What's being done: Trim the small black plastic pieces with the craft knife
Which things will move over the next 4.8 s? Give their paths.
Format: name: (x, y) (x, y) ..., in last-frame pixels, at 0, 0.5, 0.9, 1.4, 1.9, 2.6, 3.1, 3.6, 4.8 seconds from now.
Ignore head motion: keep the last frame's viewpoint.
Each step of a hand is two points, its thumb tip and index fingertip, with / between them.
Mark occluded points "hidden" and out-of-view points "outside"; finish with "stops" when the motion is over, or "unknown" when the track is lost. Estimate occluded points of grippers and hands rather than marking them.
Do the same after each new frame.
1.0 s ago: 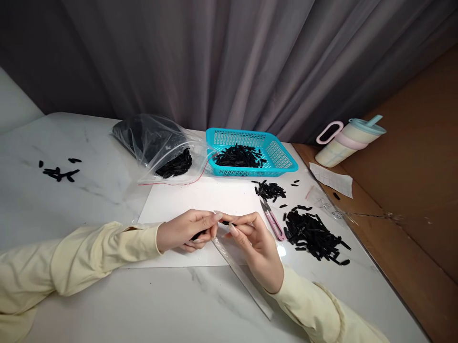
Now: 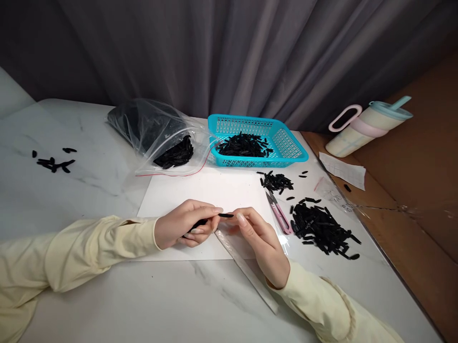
handful of small black plastic pieces: (199, 225) (197, 232) (196, 231) (192, 223) (192, 218) (194, 219) (197, 245) (196, 243) (194, 239)
small black plastic piece: (226, 215) (228, 221) (229, 218) (245, 181) hidden hidden hidden hidden hidden
small black plastic piece: hidden hidden hidden hidden hidden (198, 217) (227, 238) (225, 238) (242, 225)
left hand: (224, 209)/(208, 229) (225, 215)/(217, 232) (224, 216)/(220, 224) (219, 203)/(226, 215) (214, 184)/(204, 215) (221, 197)/(214, 213) (231, 227)/(214, 253) (230, 225)/(210, 251) (228, 217)/(207, 247)
right hand: (240, 216)/(229, 222) (236, 220)/(231, 233) (236, 222)/(232, 227) (253, 187)/(246, 189) (207, 209)/(194, 214) (202, 216)/(205, 221) (231, 240)/(230, 241) (229, 241)/(228, 241) (256, 226)/(249, 230)

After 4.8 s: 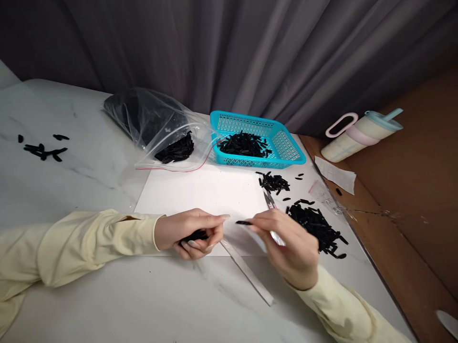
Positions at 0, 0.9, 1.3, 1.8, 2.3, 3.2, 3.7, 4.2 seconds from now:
handful of small black plastic pieces: (195, 235) (193, 220) (191, 217) (201, 233) (202, 235) (203, 238) (203, 240) (204, 232)
small black plastic piece: hidden hidden hidden (227, 228) (227, 227) (237, 221) (231, 232) (227, 225)
left hand: (229, 215)/(208, 244) (218, 189)/(210, 210) (219, 205)/(206, 213) (231, 213)/(217, 237) (230, 219)/(213, 237) (231, 215)/(198, 234) (234, 221)/(211, 244) (230, 214)/(209, 236)
right hand: (257, 224)/(250, 228) (196, 225)/(195, 217) (199, 206)/(199, 208) (236, 227)/(235, 226) (235, 226)/(234, 232) (237, 226)/(233, 218) (230, 237)/(241, 241) (234, 227)/(228, 229)

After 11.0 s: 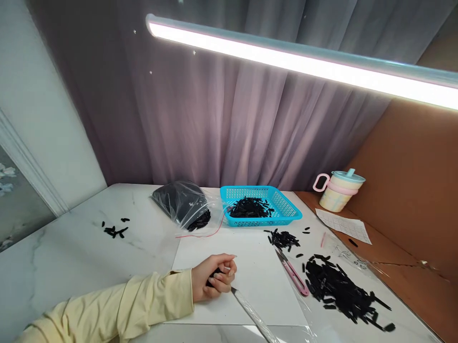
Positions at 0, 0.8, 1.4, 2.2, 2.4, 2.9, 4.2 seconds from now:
handful of small black plastic pieces: (214, 277) (216, 269) (218, 267) (221, 271) (222, 277) hidden (222, 291)
small black plastic piece: hidden hidden (225, 264) (244, 278) (243, 284) (251, 288) (242, 285)
left hand: (236, 257)/(227, 270) (225, 246)/(229, 249) (229, 250)/(232, 254) (242, 267)/(234, 281) (243, 273)/(236, 290) (242, 271)/(222, 285) (242, 274)/(226, 295)

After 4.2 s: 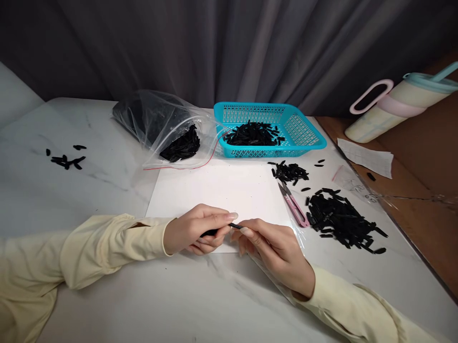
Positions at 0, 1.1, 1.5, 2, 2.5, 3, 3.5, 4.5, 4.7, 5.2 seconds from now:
handful of small black plastic pieces: (209, 232) (209, 231) (209, 230) (209, 231) (205, 221) (206, 224) stops
small black plastic piece: hidden hidden hidden hidden hidden (219, 225) (241, 217) (236, 216) stops
left hand: (237, 215)/(213, 236) (237, 215)/(218, 236) (238, 213)/(219, 235) (235, 216)/(221, 233) (226, 193)/(235, 216) (231, 193)/(233, 226) (235, 211)/(236, 223) (234, 206)/(228, 225) (234, 205)/(228, 224) (235, 208)/(229, 221)
right hand: (245, 230)/(234, 238) (247, 228)/(236, 225) (248, 228)/(236, 225) (248, 230)/(236, 226) (262, 136)/(257, 127) (228, 221)/(223, 227) (251, 216)/(249, 219) (244, 214)/(246, 223) (244, 217)/(245, 225) (247, 219)/(243, 221)

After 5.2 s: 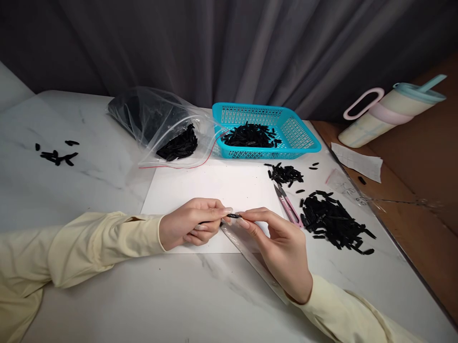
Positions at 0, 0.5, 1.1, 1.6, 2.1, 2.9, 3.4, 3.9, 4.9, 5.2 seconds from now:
small black plastic piece: (233, 215) (234, 215) (234, 221) (233, 222) (233, 222) (233, 225) (232, 218) (237, 226) (270, 121) hidden
left hand: (231, 209)/(225, 222) (231, 211)/(223, 217) (230, 222)/(228, 222) (226, 225)/(230, 220) (227, 224)/(230, 217) (237, 212)/(227, 233) (235, 217)/(230, 235) (235, 227)/(242, 241) (221, 190)/(241, 213) (213, 183)/(234, 199)
right hand: (243, 220)/(239, 222) (240, 221)/(237, 219) (239, 224)/(238, 213) (241, 224)/(240, 213) (241, 225)/(242, 216) (252, 224)/(239, 200) (235, 233)/(226, 216) (239, 230)/(227, 220) (268, 135)/(265, 128) (223, 184)/(216, 181)

